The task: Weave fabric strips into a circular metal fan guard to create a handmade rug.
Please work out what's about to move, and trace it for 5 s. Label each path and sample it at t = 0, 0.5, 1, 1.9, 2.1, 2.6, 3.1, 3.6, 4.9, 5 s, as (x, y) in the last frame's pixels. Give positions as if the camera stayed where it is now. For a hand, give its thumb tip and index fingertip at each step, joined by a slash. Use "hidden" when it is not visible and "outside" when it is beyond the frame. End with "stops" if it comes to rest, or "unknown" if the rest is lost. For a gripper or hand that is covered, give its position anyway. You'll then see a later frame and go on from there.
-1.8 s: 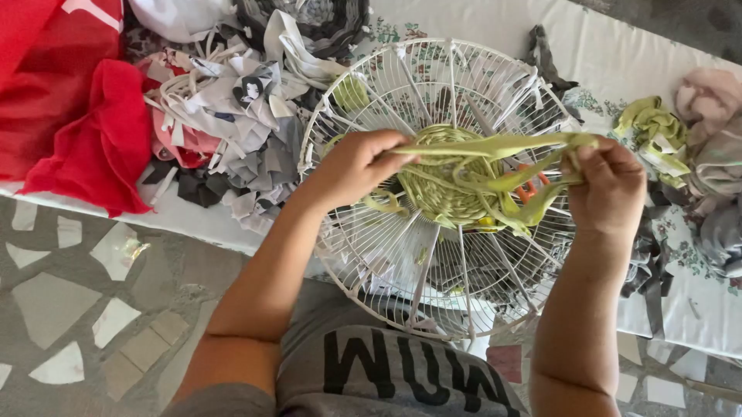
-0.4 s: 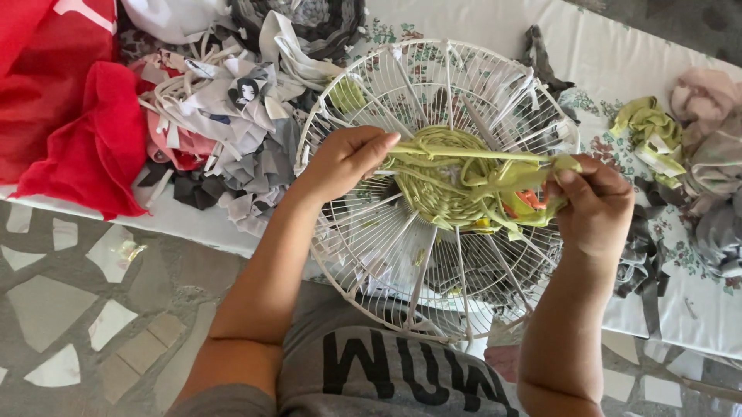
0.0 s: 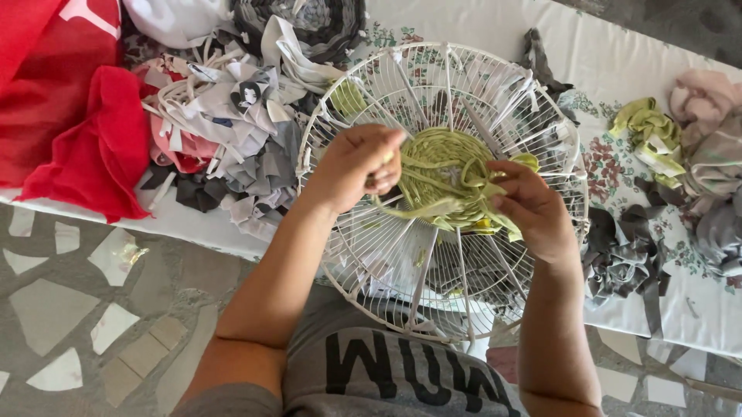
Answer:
long green fabric strip: (470, 191) (497, 187) (496, 181) (496, 179) (496, 179) (497, 199) (495, 200) (480, 198) (484, 198) (487, 204)
left hand: (396, 135)/(383, 162) (473, 206)/(491, 166) (467, 199)/(477, 191) (469, 206)/(470, 198) (468, 211)/(468, 213) (453, 211)/(437, 218) (439, 207)/(445, 210) (461, 215)/(465, 216) (455, 201)/(462, 189) (462, 213)/(468, 197)
right hand: (486, 203)/(484, 199) (506, 194)/(505, 188) (486, 204)/(492, 196) (469, 216)/(474, 220) (490, 215)/(497, 197) (621, 169)/(609, 170) (601, 170)/(583, 183) (490, 182)/(480, 186) (489, 196)/(486, 194) (483, 199)/(485, 199)

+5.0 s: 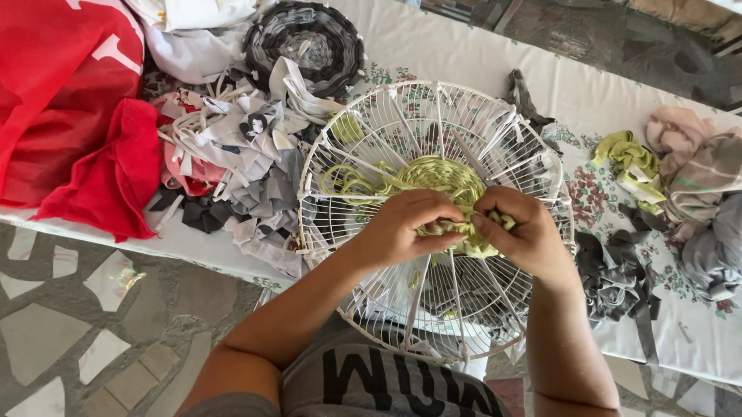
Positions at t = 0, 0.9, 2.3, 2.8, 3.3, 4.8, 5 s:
long green fabric strip: (478, 228) (471, 230) (469, 232) (492, 222) (545, 208) (553, 195) (509, 202)
left hand: (454, 236)/(460, 222) (443, 221)/(445, 215) (437, 218)/(439, 212) (429, 214)/(428, 209) (420, 213)/(421, 210) (459, 243)/(461, 244) (433, 197)/(443, 198)
right hand: (474, 224)/(476, 224) (466, 225)/(462, 216) (472, 213)/(463, 208) (499, 216)/(484, 165) (573, 175)/(551, 159) (576, 160)/(597, 155) (519, 197)/(512, 173)

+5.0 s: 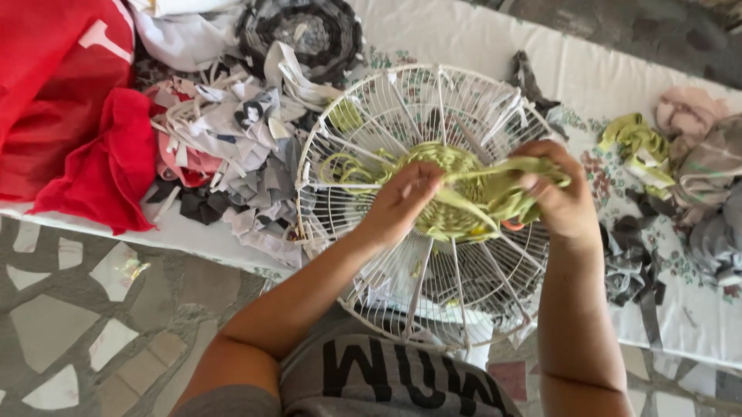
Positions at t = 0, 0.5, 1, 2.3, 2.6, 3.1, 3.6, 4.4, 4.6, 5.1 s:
long green fabric strip: (512, 189) (573, 181) (460, 209) (416, 152) (348, 138) (399, 128) (541, 197) (484, 236) (476, 250) (506, 256)
orange-handled scissors: (496, 183) (496, 183) (496, 183) (534, 213) (480, 161) (477, 182) (483, 164) stops
left hand: (434, 184)/(444, 185) (423, 186)/(417, 187) (455, 224)/(455, 190) (429, 146)/(436, 145) (359, 149)/(363, 135) (411, 151)/(406, 90) (502, 211)/(537, 196) (424, 252)/(420, 249) (416, 247)/(424, 235) (413, 246)/(428, 228)
right hand: (523, 183)/(516, 158) (578, 155)/(580, 158) (502, 186)/(483, 148) (533, 205)/(530, 182) (475, 167)/(467, 137) (474, 159)/(458, 153) (544, 207)/(525, 177) (447, 255)/(448, 239) (461, 248)/(463, 240) (510, 240)/(514, 252)

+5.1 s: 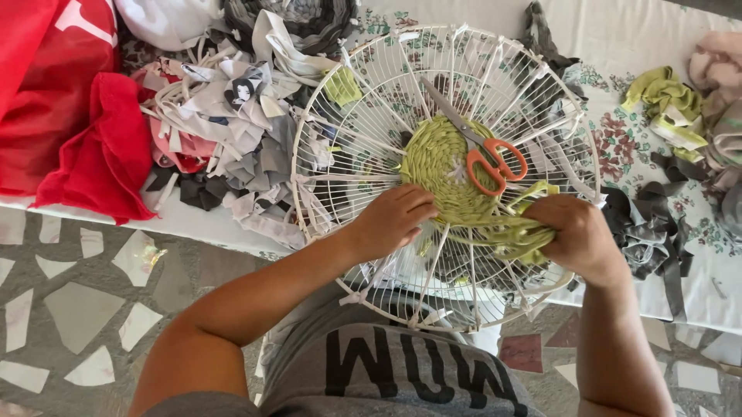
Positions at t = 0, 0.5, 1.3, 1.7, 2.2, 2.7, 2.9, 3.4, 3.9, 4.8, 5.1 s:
long green fabric strip: (518, 234) (517, 244) (524, 225) (518, 231) (496, 255) (506, 246) (491, 231) (511, 199) (534, 223) (497, 266) (483, 270)
left hand: (421, 226)/(435, 207) (409, 205)/(418, 199) (460, 235)/(489, 171) (489, 218)/(529, 182) (494, 241)/(508, 238) (502, 265)/(538, 185) (497, 236)/(515, 216) (520, 200)/(538, 172) (532, 254)/(569, 168) (491, 267)/(494, 264) (489, 262)/(482, 265)
right hand: (523, 216)/(528, 229) (497, 247)/(507, 237) (523, 191)/(531, 183) (500, 254)/(514, 197) (480, 286)/(471, 269) (515, 237)/(509, 233) (563, 220)/(570, 207) (498, 262)/(500, 234) (517, 236)/(524, 218) (494, 261)/(481, 221) (509, 255)/(479, 223)

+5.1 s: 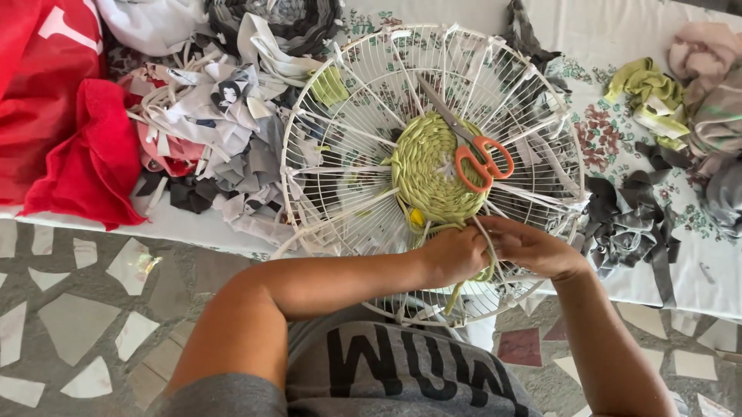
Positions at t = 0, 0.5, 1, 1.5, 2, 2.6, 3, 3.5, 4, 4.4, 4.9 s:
long green fabric strip: (473, 264) (499, 266) (558, 204) (523, 233) (497, 219) (534, 223) (499, 221) (512, 197) (493, 217) (501, 212) (498, 209)
orange-handled scissors: (466, 137) (466, 137) (466, 137) (466, 137) (466, 137) (466, 137) (466, 137) (466, 137) (468, 142) (441, 161) (431, 164)
left hand: (479, 256)/(472, 259) (481, 260)/(480, 265) (429, 246)/(424, 217) (422, 213)/(414, 215) (419, 215)/(419, 219) (409, 231)/(420, 229) (452, 217)/(461, 216) (459, 219)/(464, 215) (463, 190)/(509, 156) (425, 229)/(470, 189) (504, 187)/(502, 174)
right hand: (497, 248)/(467, 217) (493, 250)/(472, 227) (587, 186)/(570, 186) (518, 210)/(510, 201) (489, 241)/(487, 230) (544, 215)/(532, 215) (490, 236)/(489, 208) (504, 193)/(537, 174) (499, 215)/(500, 204) (509, 226)/(505, 204) (509, 204)/(521, 172)

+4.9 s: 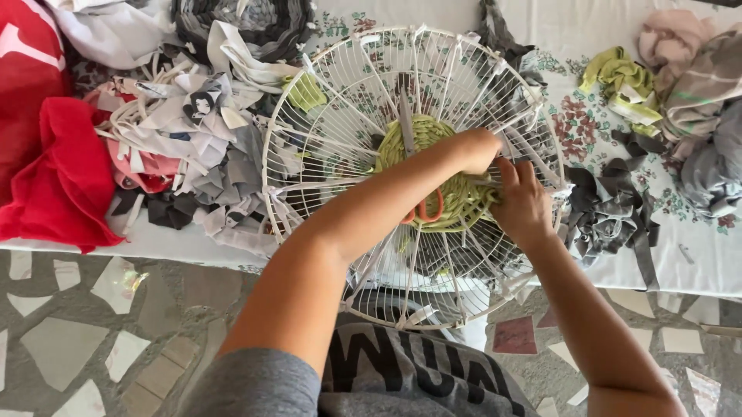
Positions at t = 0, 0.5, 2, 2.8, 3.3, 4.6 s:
long green fabric strip: (481, 199) (485, 181) (501, 121) (492, 128) (499, 127) (486, 116)
left hand: (486, 176)/(484, 164) (507, 174)/(500, 160) (492, 110)/(509, 101) (487, 122)/(493, 106) (494, 145)/(501, 116) (484, 98)/(470, 97)
right hand: (492, 193)/(501, 161) (491, 191)/(502, 151) (484, 161)/(482, 152) (484, 162)/(487, 158) (523, 130)/(519, 136) (486, 152)/(495, 143)

